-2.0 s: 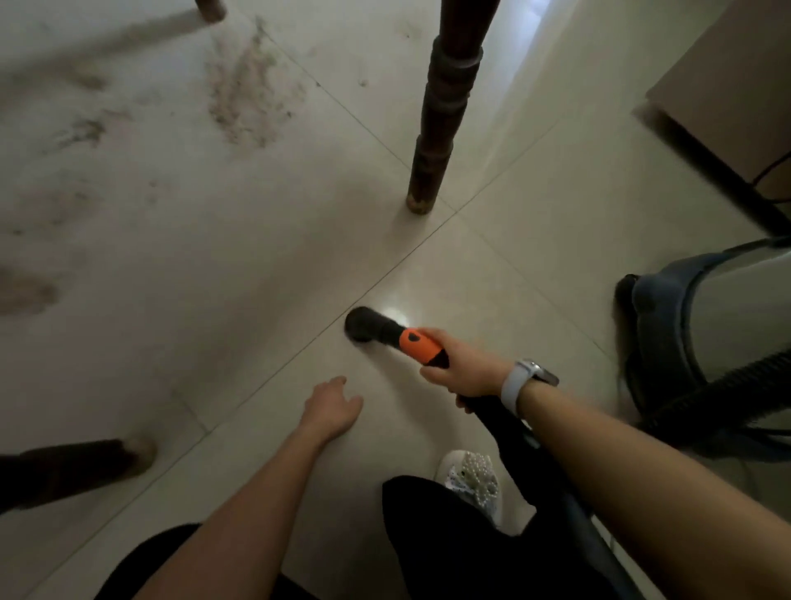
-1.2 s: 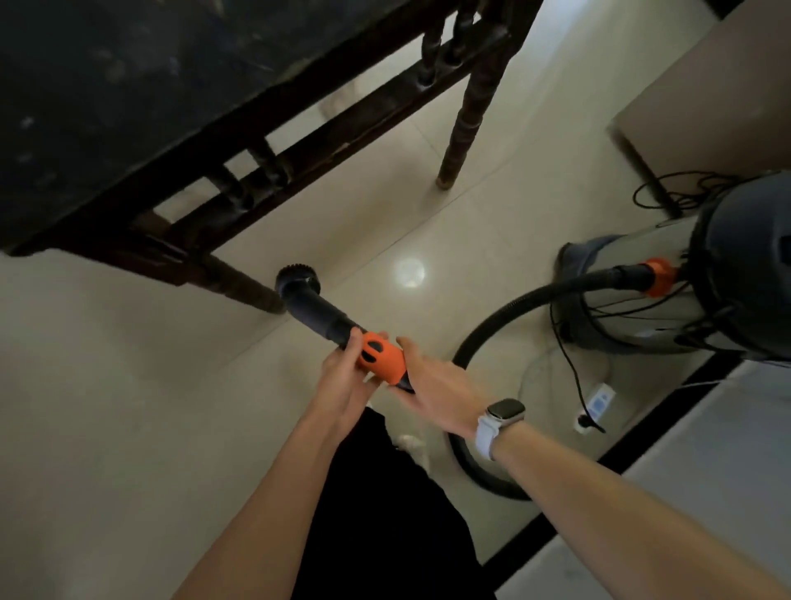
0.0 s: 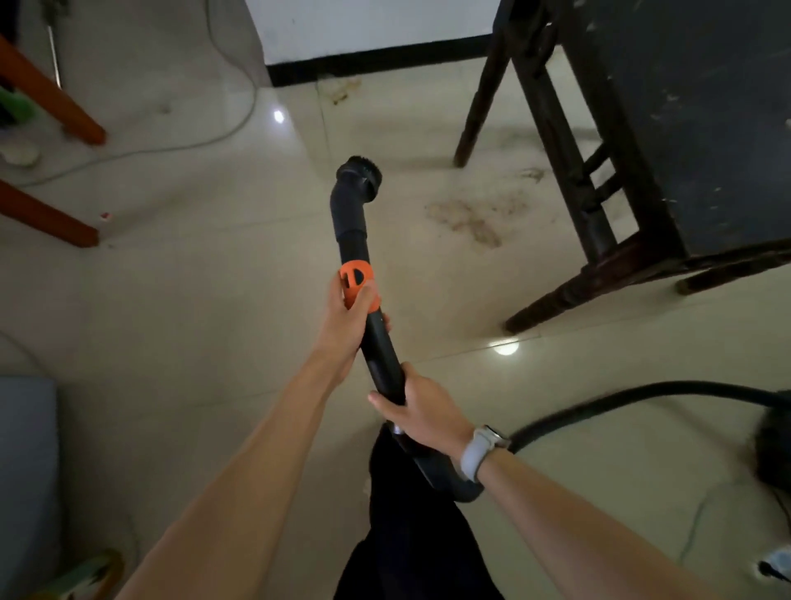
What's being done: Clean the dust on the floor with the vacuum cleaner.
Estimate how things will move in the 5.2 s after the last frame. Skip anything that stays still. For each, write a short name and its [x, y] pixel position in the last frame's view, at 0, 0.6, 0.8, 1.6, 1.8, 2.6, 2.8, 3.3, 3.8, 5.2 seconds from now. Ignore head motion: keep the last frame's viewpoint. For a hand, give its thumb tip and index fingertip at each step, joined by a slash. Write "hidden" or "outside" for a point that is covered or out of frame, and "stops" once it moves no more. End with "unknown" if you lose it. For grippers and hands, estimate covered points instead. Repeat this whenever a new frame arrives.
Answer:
black vacuum hose wand with orange collar and brush nozzle: [358, 283] [350, 139] [370, 117] [417, 198] [426, 226] [426, 278] [393, 273] [388, 264] [415, 240] [415, 192]
left hand: [372, 279]/[365, 273] [359, 138]/[356, 135] [376, 116]/[377, 114] [418, 197]/[416, 201] [411, 197]/[414, 196] [403, 211]/[424, 193] [402, 211]/[422, 193] [389, 220]/[412, 208] [389, 207]/[412, 190] [387, 181]/[400, 165]
right hand: [367, 388]/[388, 383] [337, 188]/[351, 191] [345, 153]/[364, 165] [398, 198]/[413, 208] [411, 225]/[418, 237] [423, 270]/[430, 282] [391, 268]/[398, 276] [383, 258]/[392, 266] [408, 234]/[413, 238] [409, 194]/[419, 195]

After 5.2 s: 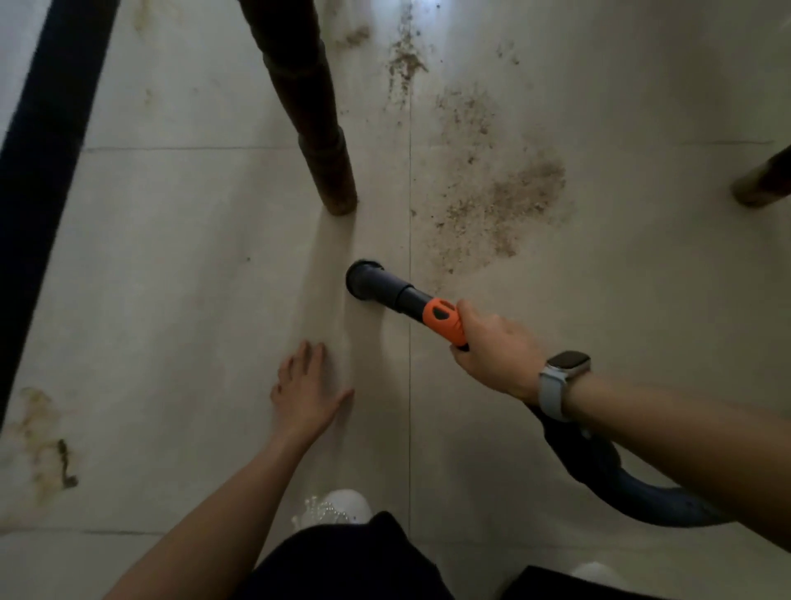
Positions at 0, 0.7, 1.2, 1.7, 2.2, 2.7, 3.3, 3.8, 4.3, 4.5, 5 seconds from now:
black vacuum hose wand with orange collar and brush nozzle: [444, 320] [301, 280] [296, 322] [409, 387] [561, 380] [589, 352] [508, 364] [629, 316] [644, 306] [653, 298] [634, 271]
left hand: [349, 381]/[312, 340] [293, 383]/[236, 352] [280, 388]/[235, 356] [282, 397]/[272, 363] [371, 390]/[359, 353] [408, 403]/[395, 346] [408, 401]/[394, 337] [406, 400]/[392, 336] [408, 401]/[407, 322] [408, 404]/[397, 318] [411, 408]/[390, 316]
right hand: [449, 339]/[452, 311] [296, 301]/[323, 291] [297, 340]/[323, 334] [412, 407]/[431, 391] [553, 404]/[572, 392] [575, 372]/[606, 368] [505, 384]/[532, 376] [614, 329]/[630, 347] [623, 315]/[630, 339] [634, 306]/[641, 333] [614, 283]/[624, 300]

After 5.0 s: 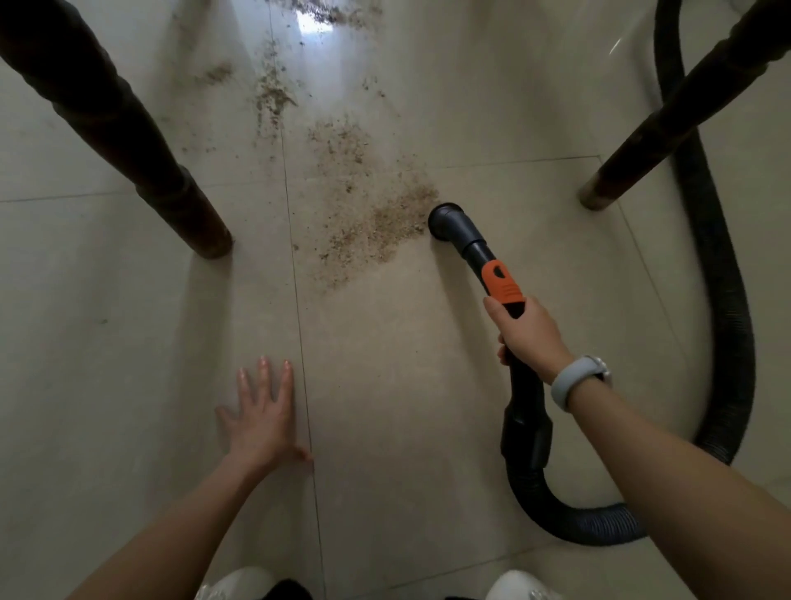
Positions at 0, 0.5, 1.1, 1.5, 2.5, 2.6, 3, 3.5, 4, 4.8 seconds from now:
black vacuum hose wand with orange collar and brush nozzle: [502, 283] [512, 267] [499, 274] [479, 290] [419, 320] [401, 336] [374, 328] [370, 349] [379, 336] [378, 350]
left hand: [317, 455]/[284, 359] [317, 456]/[284, 359] [318, 455]/[284, 360] [317, 456]/[284, 360] [299, 422]/[283, 361] [303, 421]/[284, 365] [292, 441]/[278, 377] [291, 447]/[277, 376] stops
right hand: [486, 297]/[500, 311] [508, 315]/[530, 323] [495, 325]/[513, 332] [483, 344]/[498, 347] [438, 377]/[458, 370] [429, 390]/[448, 380] [401, 378]/[429, 362] [407, 398]/[429, 379] [410, 383]/[433, 359] [419, 392]/[437, 371]

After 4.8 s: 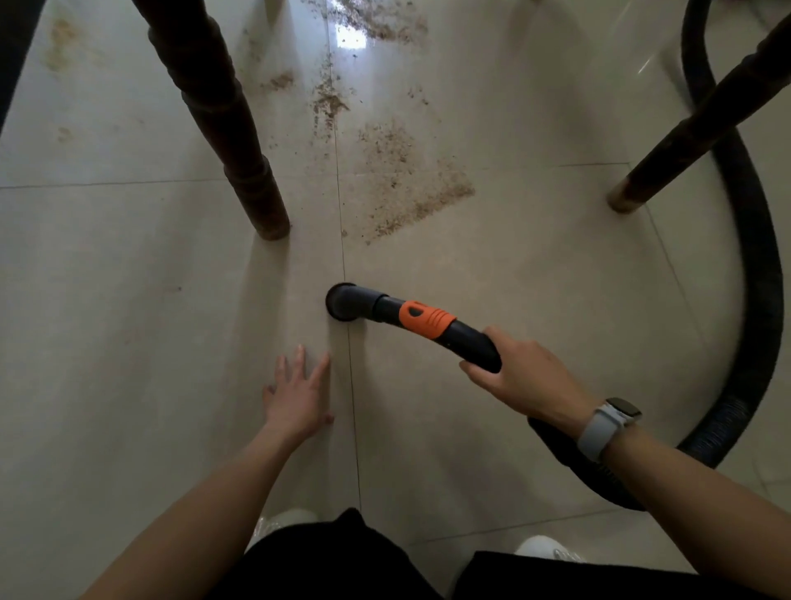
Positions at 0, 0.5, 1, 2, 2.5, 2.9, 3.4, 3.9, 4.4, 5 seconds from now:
black vacuum hose wand with orange collar and brush nozzle: [425, 319] [425, 303] [401, 271] [467, 250] [520, 226] [541, 207] [522, 208] [487, 214] [415, 248] [365, 221]
left hand: [332, 411]/[324, 349] [337, 410]/[326, 349] [335, 410]/[324, 350] [354, 394]/[330, 339] [358, 395]/[344, 326] stops
right hand: [462, 356]/[477, 341] [454, 338]/[472, 316] [429, 313]/[446, 294] [481, 293]/[501, 288] [524, 267]/[544, 268] [543, 241]/[545, 256] [523, 244]/[526, 259] [494, 252]/[497, 263] [432, 289]/[441, 290] [384, 256]/[393, 265]

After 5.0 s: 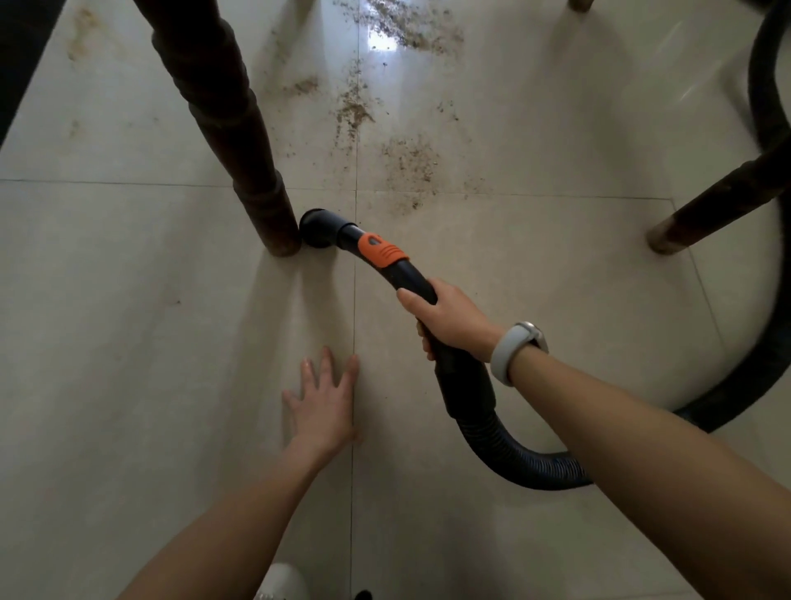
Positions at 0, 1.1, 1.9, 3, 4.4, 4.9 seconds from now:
black vacuum hose wand with orange collar and brush nozzle: [381, 251] [399, 271] [350, 312] [520, 229] [385, 264] [359, 299]
left hand: [359, 430]/[353, 352] [359, 432]/[352, 353] [348, 432]/[335, 366] [348, 433]/[346, 346] stops
right hand: [398, 292]/[407, 300] [412, 315]/[421, 319] [377, 359]/[396, 337] [516, 269]/[522, 283] [402, 307]/[410, 318] [383, 343]/[400, 328]

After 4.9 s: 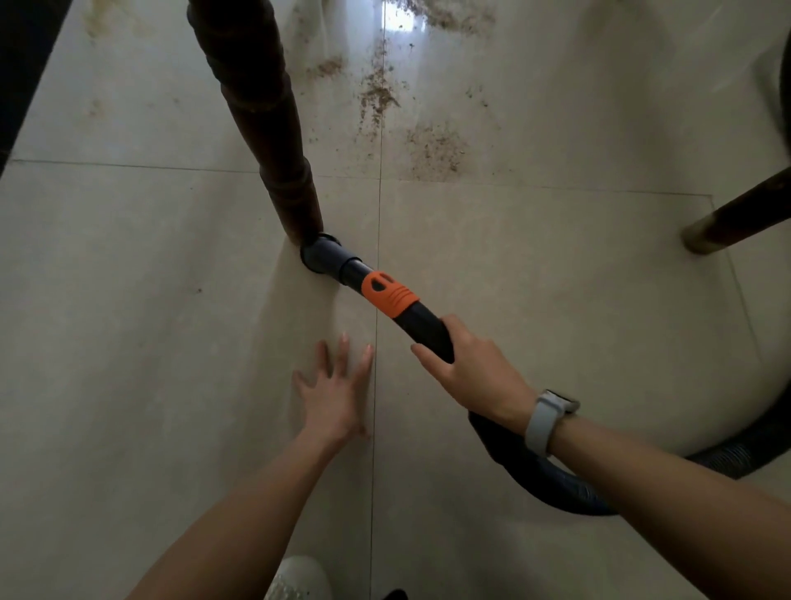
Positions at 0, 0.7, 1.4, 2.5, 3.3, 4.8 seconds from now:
black vacuum hose wand with orange collar and brush nozzle: [388, 294] [419, 269] [477, 281] [575, 214] [527, 190] [405, 229]
left hand: [369, 430]/[368, 342] [368, 428]/[367, 340] [370, 431]/[367, 340] [402, 357]/[387, 282] [400, 347]/[390, 277] [399, 345]/[389, 277]
right hand: [413, 341]/[428, 326] [436, 311]/[444, 318] [491, 332]/[508, 328] [571, 251]/[575, 268] [527, 229]/[530, 245] [420, 277]/[437, 273]

